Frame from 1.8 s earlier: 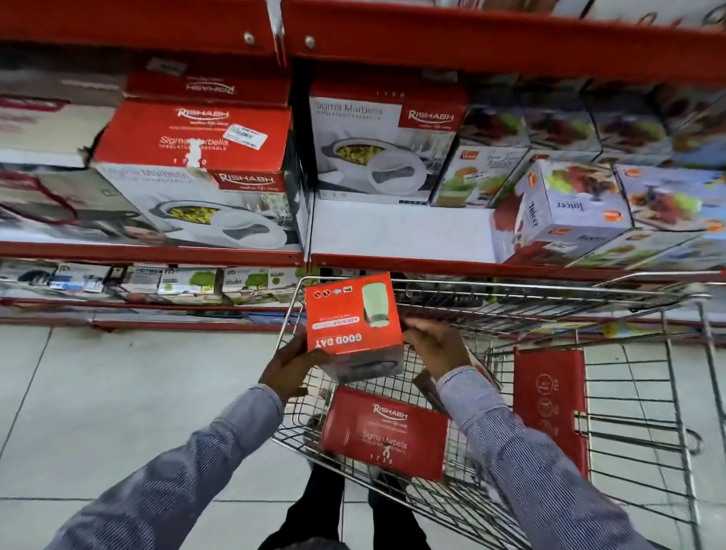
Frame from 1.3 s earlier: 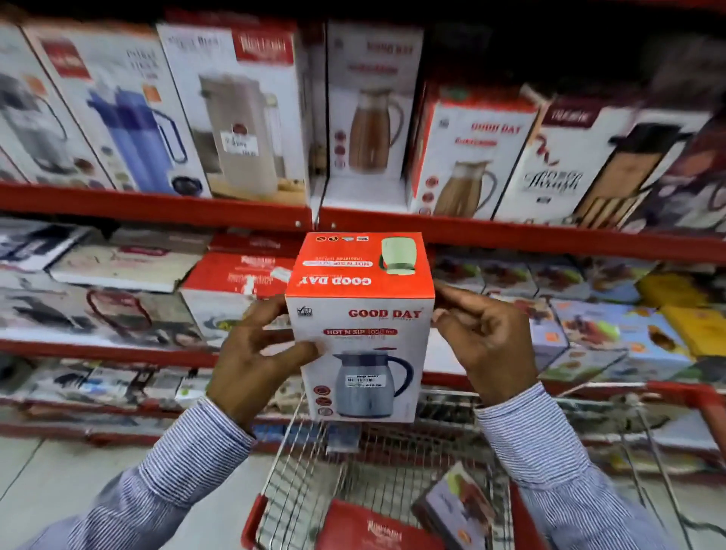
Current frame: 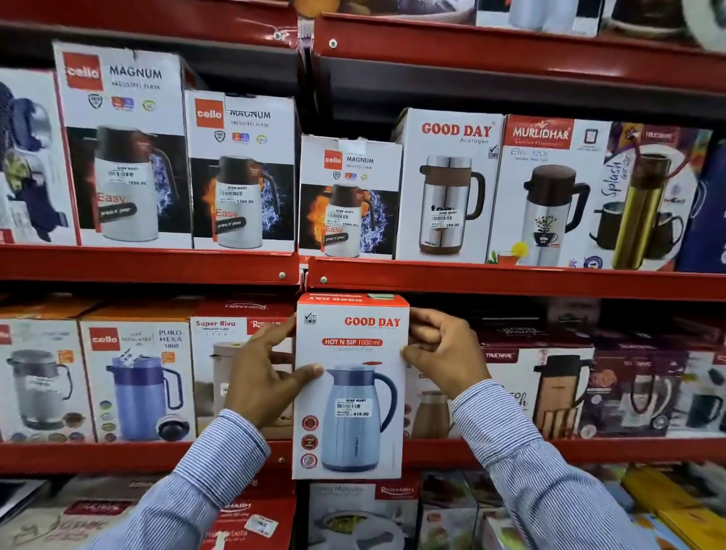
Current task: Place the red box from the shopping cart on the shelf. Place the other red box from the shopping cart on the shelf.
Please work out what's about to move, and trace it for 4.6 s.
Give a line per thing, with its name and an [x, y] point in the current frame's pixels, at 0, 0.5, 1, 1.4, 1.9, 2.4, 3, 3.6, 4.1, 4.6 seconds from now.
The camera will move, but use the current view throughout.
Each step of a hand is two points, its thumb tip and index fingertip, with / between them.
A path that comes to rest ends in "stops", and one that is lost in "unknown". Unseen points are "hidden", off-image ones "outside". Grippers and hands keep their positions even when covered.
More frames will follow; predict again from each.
red and white Good Day flask box: [351, 386] [346, 368] stops
left hand: [319, 368]/[301, 314] [322, 364]/[307, 321] [322, 363]/[312, 319] [325, 374]/[303, 333] outside/[341, 514] outside outside outside outside/[310, 525] outside/[307, 549]
right hand: [407, 355]/[404, 314] [393, 352]/[393, 314] [390, 358]/[399, 324] [380, 367]/[390, 328] outside/[417, 494] outside outside outside outside/[447, 538] outside/[431, 548]

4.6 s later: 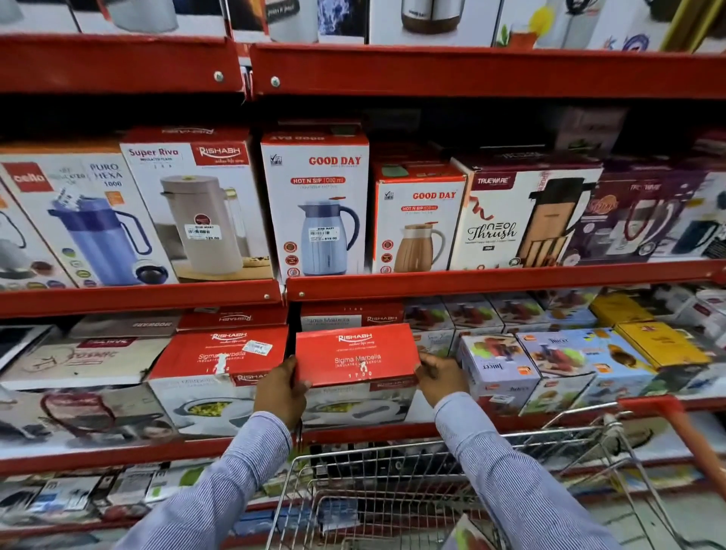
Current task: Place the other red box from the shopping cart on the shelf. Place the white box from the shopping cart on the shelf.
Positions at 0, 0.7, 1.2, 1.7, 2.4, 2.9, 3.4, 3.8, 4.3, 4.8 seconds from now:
white juicer box with fruit pictures: [466, 535] [466, 535] [491, 545] [490, 548] [508, 439] [493, 377] [472, 375] [469, 368] [477, 368] [468, 368]
left hand: [307, 385]/[299, 363] [347, 417]/[345, 407] [453, 549]/[439, 530] outside [450, 435]/[442, 446] [442, 391]/[433, 380] [431, 400]/[421, 382] [434, 384]/[429, 377] [458, 372]/[450, 343] [436, 400]/[441, 340]
right hand: [417, 368]/[409, 357] [437, 411]/[436, 405] unknown

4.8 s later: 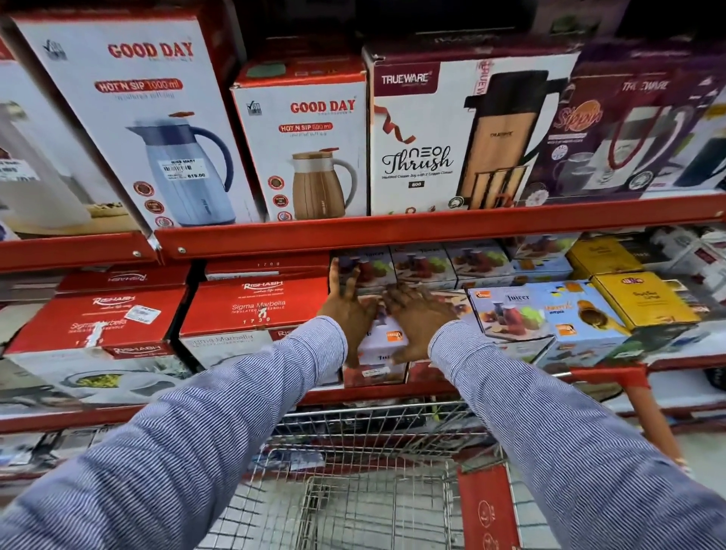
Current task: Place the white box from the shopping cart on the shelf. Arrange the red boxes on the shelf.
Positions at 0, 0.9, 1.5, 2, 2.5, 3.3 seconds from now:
red Rishabh casserole box: [255, 321] [255, 321] [266, 336] [264, 340] [261, 340] [211, 356]
white juicer box with fruit pictures: [378, 340] [367, 342] [327, 345] stops
left hand: [358, 369]/[374, 298] [356, 370]/[359, 313] [225, 380]/[201, 369] [219, 383]/[193, 358] [222, 388]/[195, 360] [129, 245]/[111, 221]
right hand: [390, 362]/[385, 292] [380, 361]/[384, 296] [303, 358]/[310, 326] [305, 374]/[328, 332] [306, 380]/[331, 337] [218, 250]/[236, 206]

